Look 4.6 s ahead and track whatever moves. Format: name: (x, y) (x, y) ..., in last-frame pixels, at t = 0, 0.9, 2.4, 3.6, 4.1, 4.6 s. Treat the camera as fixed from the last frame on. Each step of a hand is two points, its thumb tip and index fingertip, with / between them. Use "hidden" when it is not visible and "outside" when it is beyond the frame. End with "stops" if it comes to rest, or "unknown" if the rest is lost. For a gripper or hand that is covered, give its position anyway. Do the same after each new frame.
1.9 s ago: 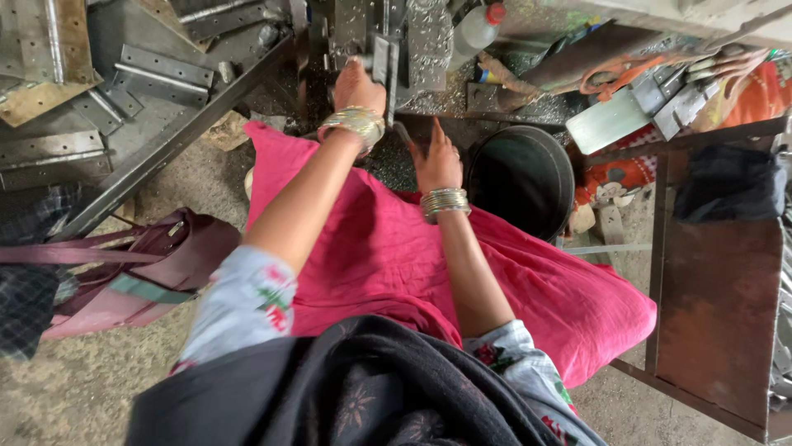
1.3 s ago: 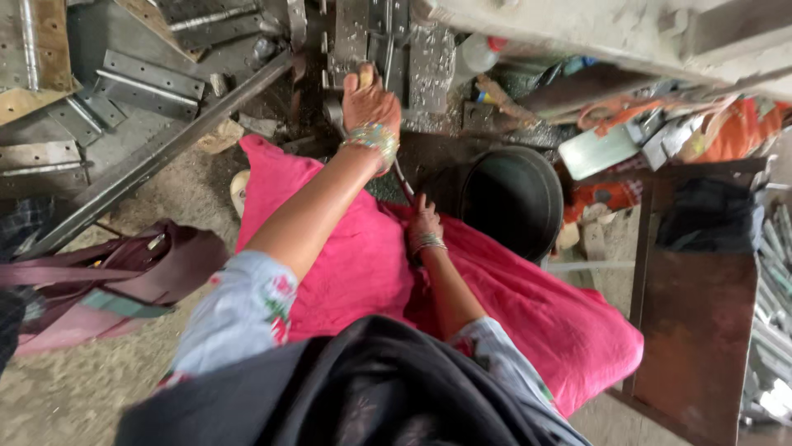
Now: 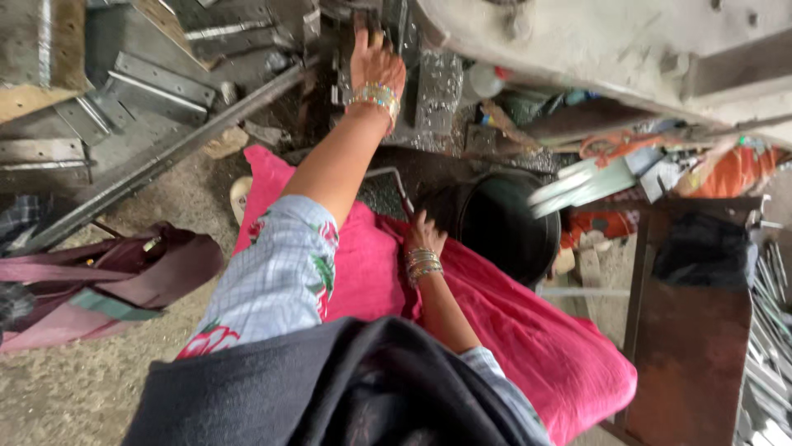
steel butt hinge: (396, 32) (395, 87) (396, 62) (400, 34) (397, 28) (397, 28)
steel butt hinge: (229, 31) (229, 31) (229, 31) (229, 31) (229, 31) (197, 21)
left hand: (397, 65)/(385, 68) (406, 104)/(398, 102) (396, 111)/(386, 111) (391, 63)/(385, 70) (326, 86)/(322, 75) (200, 50)/(174, 15)
right hand: (415, 222)/(426, 204) (421, 206)/(429, 194) (413, 213)/(421, 202) (414, 226)/(425, 211) (411, 231)/(425, 217) (418, 228)/(425, 214)

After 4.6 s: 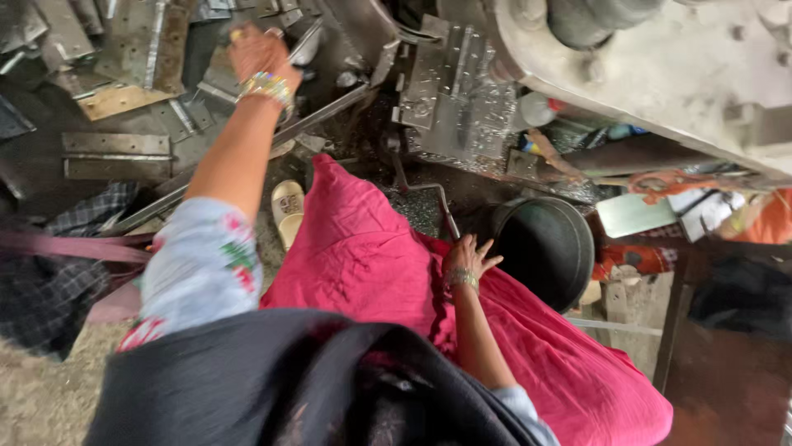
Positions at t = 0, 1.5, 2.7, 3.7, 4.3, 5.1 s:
steel butt hinge: (297, 47) (459, 96) (464, 79) (457, 129) (451, 128) (460, 96)
left hand: (287, 71)/(271, 41) (451, 132)/(441, 123) (449, 109)/(440, 113) (455, 141)/(457, 125) (440, 151)/(434, 149) (453, 133)/(446, 130)
right hand: (460, 251)/(468, 238) (462, 244)/(473, 233) (461, 249)/(472, 237) (476, 225)/(482, 223) (474, 229)/(481, 224) (466, 247)/(475, 237)

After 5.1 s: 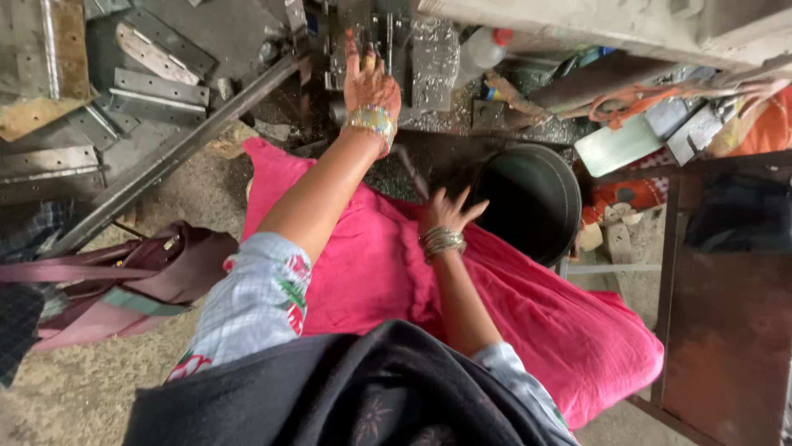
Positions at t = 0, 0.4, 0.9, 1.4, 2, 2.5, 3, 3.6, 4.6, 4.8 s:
steel butt hinge: (389, 47) (389, 41) (382, 24) (378, 14) (381, 22) (381, 22) (381, 22) hidden hidden hidden
steel butt hinge: (165, 48) (165, 48) (165, 48) (165, 48) (146, 62) (162, 79) (314, 80) (379, 86) (381, 62) (382, 43)
left hand: (390, 90)/(384, 88) (384, 75)/(378, 74) (381, 74)/(378, 72) (371, 47)/(368, 38) (164, 84)/(151, 58) (137, 58)/(114, 39) (307, 106)/(315, 97) (379, 125)/(372, 126) (380, 101)/(373, 109) (387, 87)/(380, 88)

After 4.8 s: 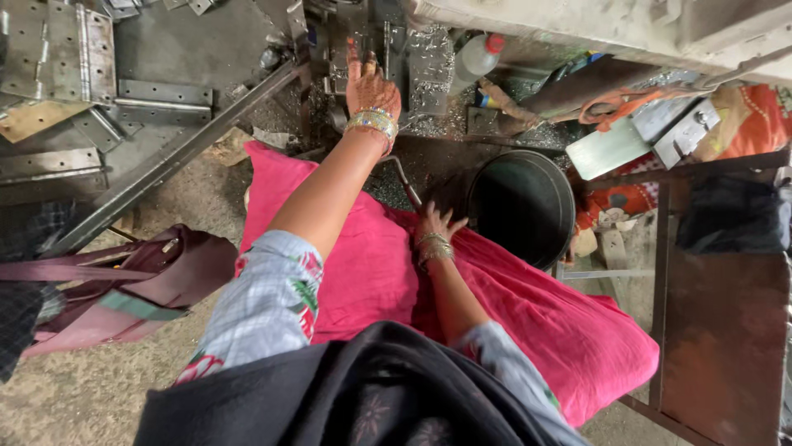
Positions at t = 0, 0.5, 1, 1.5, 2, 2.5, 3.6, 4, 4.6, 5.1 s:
bent metal lever with red grip: (400, 168) (402, 174) (403, 152) (401, 176) (400, 167) (403, 167) (406, 179) (402, 170) (402, 157) (404, 180)
steel butt hinge: (386, 52) (389, 54) (394, 22) (398, 51) (389, 107) (391, 88) (395, 70) (391, 38) (389, 24) (394, 35)
left hand: (390, 94)/(383, 96) (391, 78)/(382, 74) (390, 64)/(377, 52) (392, 70)/(377, 51) (387, 125)/(388, 110) (389, 108)/(386, 101) (390, 108)/(381, 109) (386, 86)/(381, 87) (382, 52)/(376, 35) (379, 59)/(375, 57)

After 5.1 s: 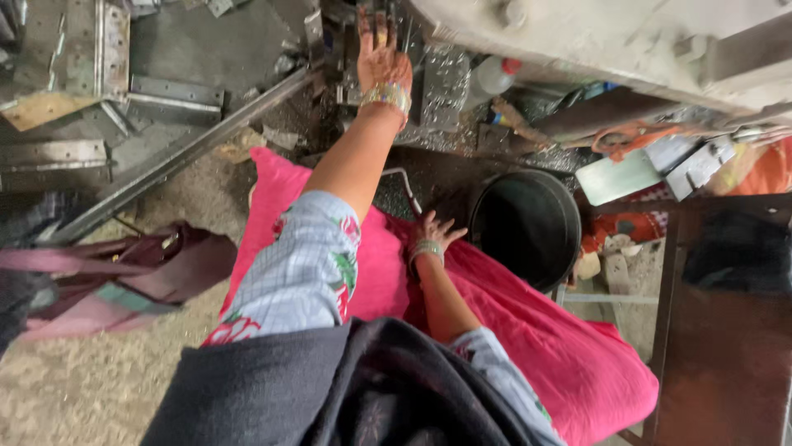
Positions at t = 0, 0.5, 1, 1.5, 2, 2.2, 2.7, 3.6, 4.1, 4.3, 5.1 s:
bent metal lever with red grip: (405, 178) (398, 163) (406, 163) (414, 176) (412, 170) (412, 164) (410, 169) (402, 181) (392, 178) (395, 174) (399, 184)
steel butt hinge: (176, 102) (169, 111) (210, 86) (393, 97) (409, 79) (397, 65) (399, 47) (401, 44) (387, 41) (385, 33) (395, 49)
left hand: (387, 55)/(383, 52) (178, 101)/(174, 80) (200, 87)/(200, 75) (396, 118)/(391, 117) (394, 111)/(393, 105) (392, 101)/(385, 102) (393, 90)/(390, 87) (406, 64)/(398, 46) (386, 82)/(380, 71) stops
right hand: (421, 218)/(433, 203) (437, 211)/(441, 206) (439, 206)/(443, 201) (437, 201)/(444, 195) (428, 216)/(438, 207) (436, 208)/(443, 207) (427, 217)/(436, 208) (428, 223)/(434, 218) stops

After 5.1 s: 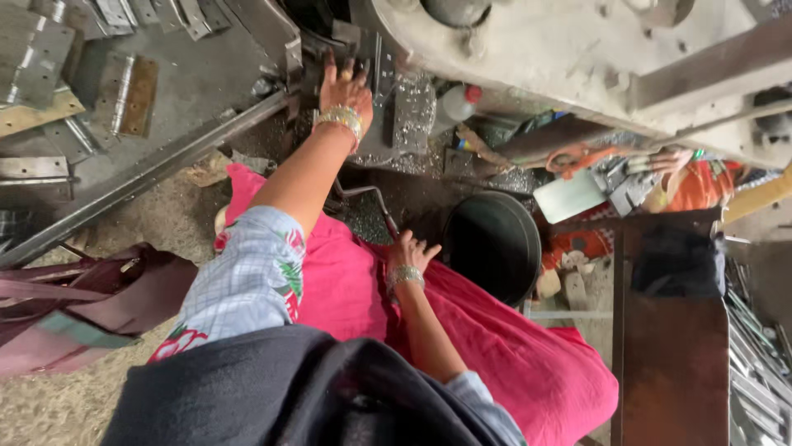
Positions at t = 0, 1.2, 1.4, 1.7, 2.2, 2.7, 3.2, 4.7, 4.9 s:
bent metal lever with red grip: (379, 196) (377, 178) (377, 184) (380, 177) (388, 192) (394, 187) (389, 184) (382, 181) (381, 182)
steel butt hinge: (377, 67) (371, 124) (377, 102) (370, 104) (369, 93) (375, 92) (372, 81) (371, 60) (371, 60)
left hand: (367, 96)/(364, 85) (366, 140)/(368, 119) (384, 113)/(379, 95) (365, 125)/(360, 126) (369, 135)/(364, 132) (373, 121)/(369, 123) (366, 124)/(362, 124) (275, 98)/(262, 82) (129, 93)/(113, 80)
right hand: (401, 234)/(412, 227) (408, 219)/(413, 216) (408, 221)/(412, 217) (409, 220)/(415, 216) (412, 223)/(415, 221) (413, 226)/(420, 219) (408, 226)/(416, 219) (412, 232)/(417, 227) (415, 231)/(419, 223)

